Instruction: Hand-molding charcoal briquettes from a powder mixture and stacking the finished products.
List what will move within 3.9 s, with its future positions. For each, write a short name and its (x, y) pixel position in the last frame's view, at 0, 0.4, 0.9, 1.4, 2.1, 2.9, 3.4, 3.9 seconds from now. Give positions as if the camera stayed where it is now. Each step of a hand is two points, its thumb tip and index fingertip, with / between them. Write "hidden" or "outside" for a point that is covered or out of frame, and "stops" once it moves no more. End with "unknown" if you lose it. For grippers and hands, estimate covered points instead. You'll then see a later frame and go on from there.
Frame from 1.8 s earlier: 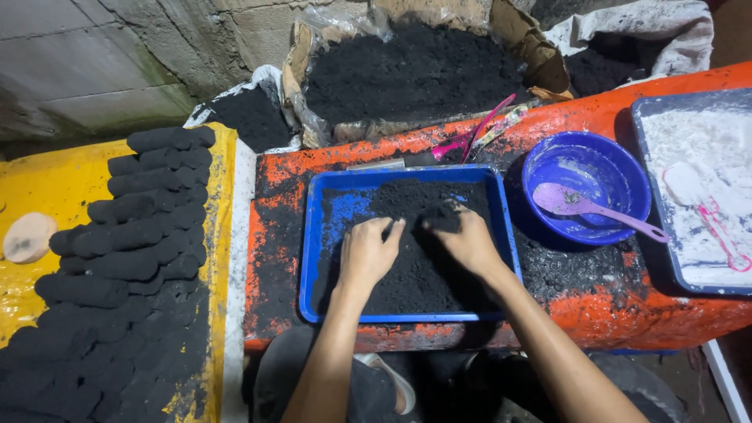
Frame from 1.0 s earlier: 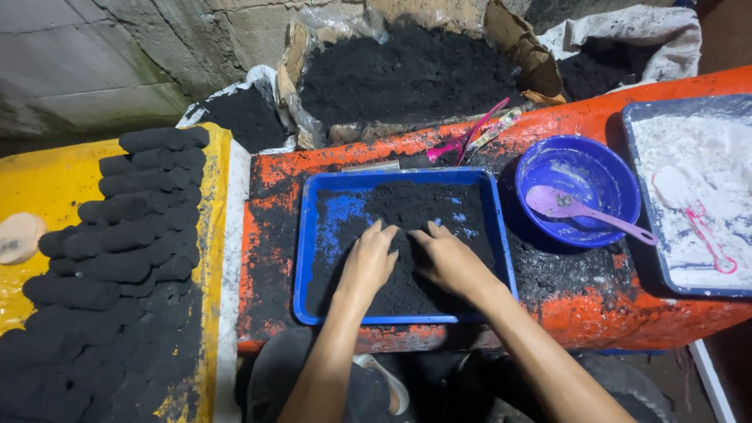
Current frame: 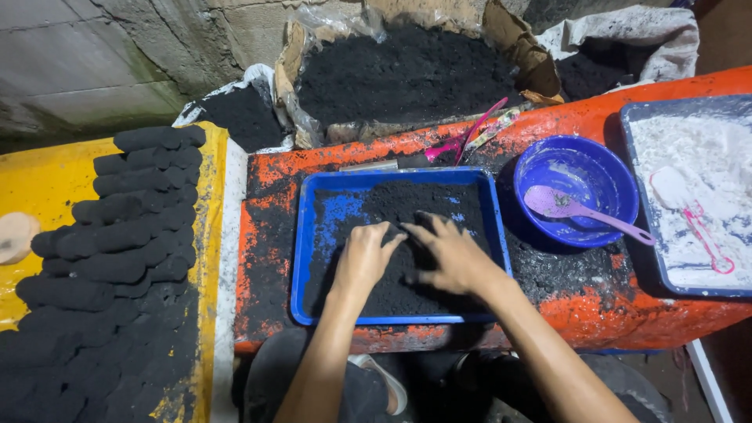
black charcoal powder mixture: (405, 244) (408, 244) (402, 248) (409, 242) (413, 244) (408, 252) (421, 251) (416, 258)
left hand: (398, 240)/(390, 226) (396, 246)/(394, 222) (407, 296)/(385, 218) (401, 221)/(386, 199) (411, 222)/(409, 239) (394, 291)/(379, 237) (415, 310)/(402, 275) (392, 280)/(378, 254)
right hand: (419, 274)/(409, 227) (437, 257)/(427, 232) (424, 284)/(414, 215) (428, 222)/(435, 198) (433, 228)/(433, 226) (458, 276)/(452, 237) (460, 315)/(444, 279) (456, 284)/(455, 253)

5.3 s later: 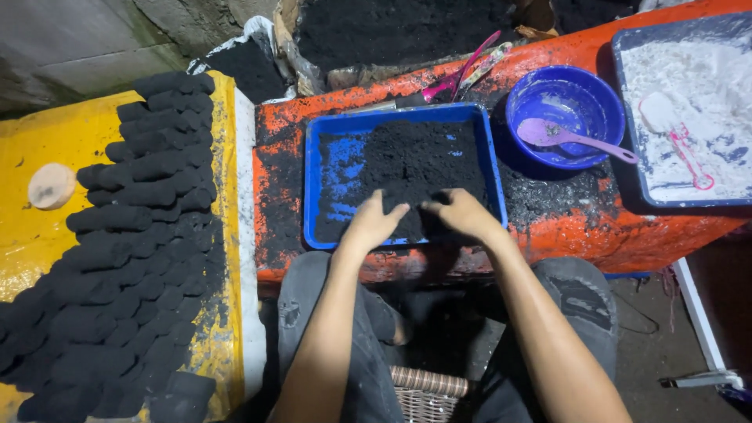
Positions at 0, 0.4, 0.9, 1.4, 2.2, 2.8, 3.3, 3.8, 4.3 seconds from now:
left hand: (401, 208)/(386, 197) (401, 234)/(374, 220) (417, 222)/(396, 216) (392, 192)/(371, 162) (397, 160)/(387, 145) (389, 154)/(391, 154) (413, 159)/(396, 156) (393, 156)/(374, 136) (404, 158)/(403, 154)
right hand: (427, 209)/(434, 198) (452, 236)/(459, 228) (424, 224)/(430, 219) (441, 192)/(444, 165) (429, 158)/(434, 144) (432, 134)/(426, 144) (414, 150)/(422, 151) (435, 146)/(441, 142) (422, 142)/(420, 142)

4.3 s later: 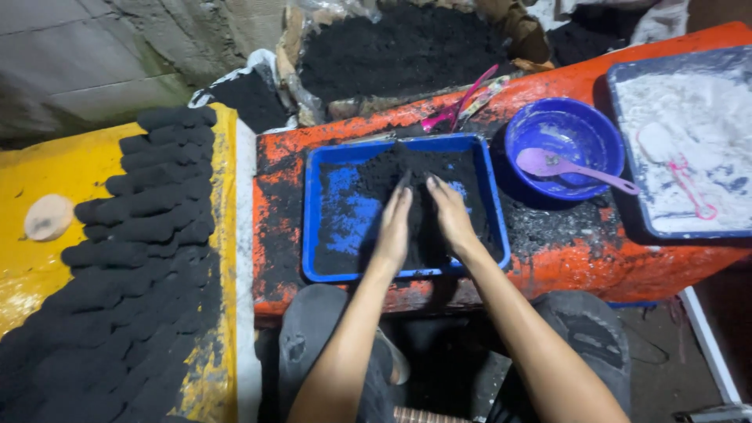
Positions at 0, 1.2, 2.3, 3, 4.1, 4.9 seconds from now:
left hand: (408, 192)/(406, 185) (397, 188)/(377, 190) (398, 157)/(384, 153) (408, 188)/(403, 175) (386, 177)/(384, 156) (407, 179)/(387, 165)
right hand: (426, 176)/(423, 174) (434, 179)/(440, 179) (429, 141)/(417, 147) (422, 187)/(423, 173) (424, 181)/(419, 155) (427, 171)/(433, 158)

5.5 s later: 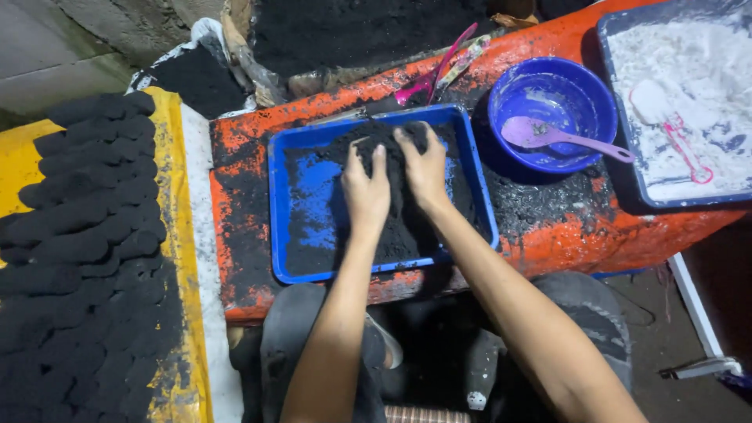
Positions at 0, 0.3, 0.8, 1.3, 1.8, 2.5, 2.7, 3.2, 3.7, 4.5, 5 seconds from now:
black charcoal powder mixture: (395, 182) (394, 195) (400, 190) (428, 180) (409, 189) (415, 188) stops
pink measuring scoop: (670, 129) (670, 129) (670, 129) (670, 129) (670, 129) (670, 129) (670, 129) (670, 129) (670, 129) (710, 120) outside
left hand: (386, 148)/(365, 140) (375, 148)/(373, 158) (383, 193)/(373, 163) (401, 140)/(391, 125) (431, 155)/(409, 109) (304, 147)/(315, 154) (315, 142)/(327, 154) (319, 145)/(340, 141) (330, 151)/(351, 141) (335, 148)/(358, 139) (337, 148)/(360, 135)
right hand: (394, 133)/(406, 124) (397, 141)/(398, 137) (432, 187)/(437, 174) (446, 133)/(435, 101) (453, 136)/(414, 138) (525, 112)/(527, 87) (627, 123)/(644, 108) (615, 156)/(614, 151) (717, 178)/(735, 163) outside outside

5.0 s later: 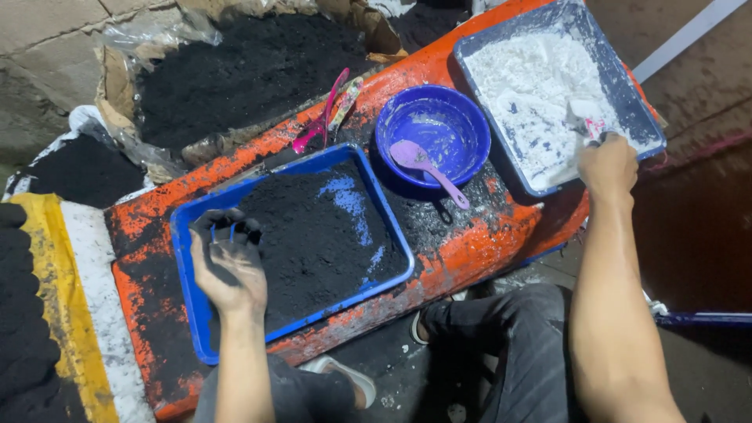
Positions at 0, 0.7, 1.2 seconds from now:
pink measuring scoop: (591, 125) (580, 104) (556, 107)
right hand: (585, 146)/(596, 146) (587, 125)/(589, 118) (573, 132)/(572, 122)

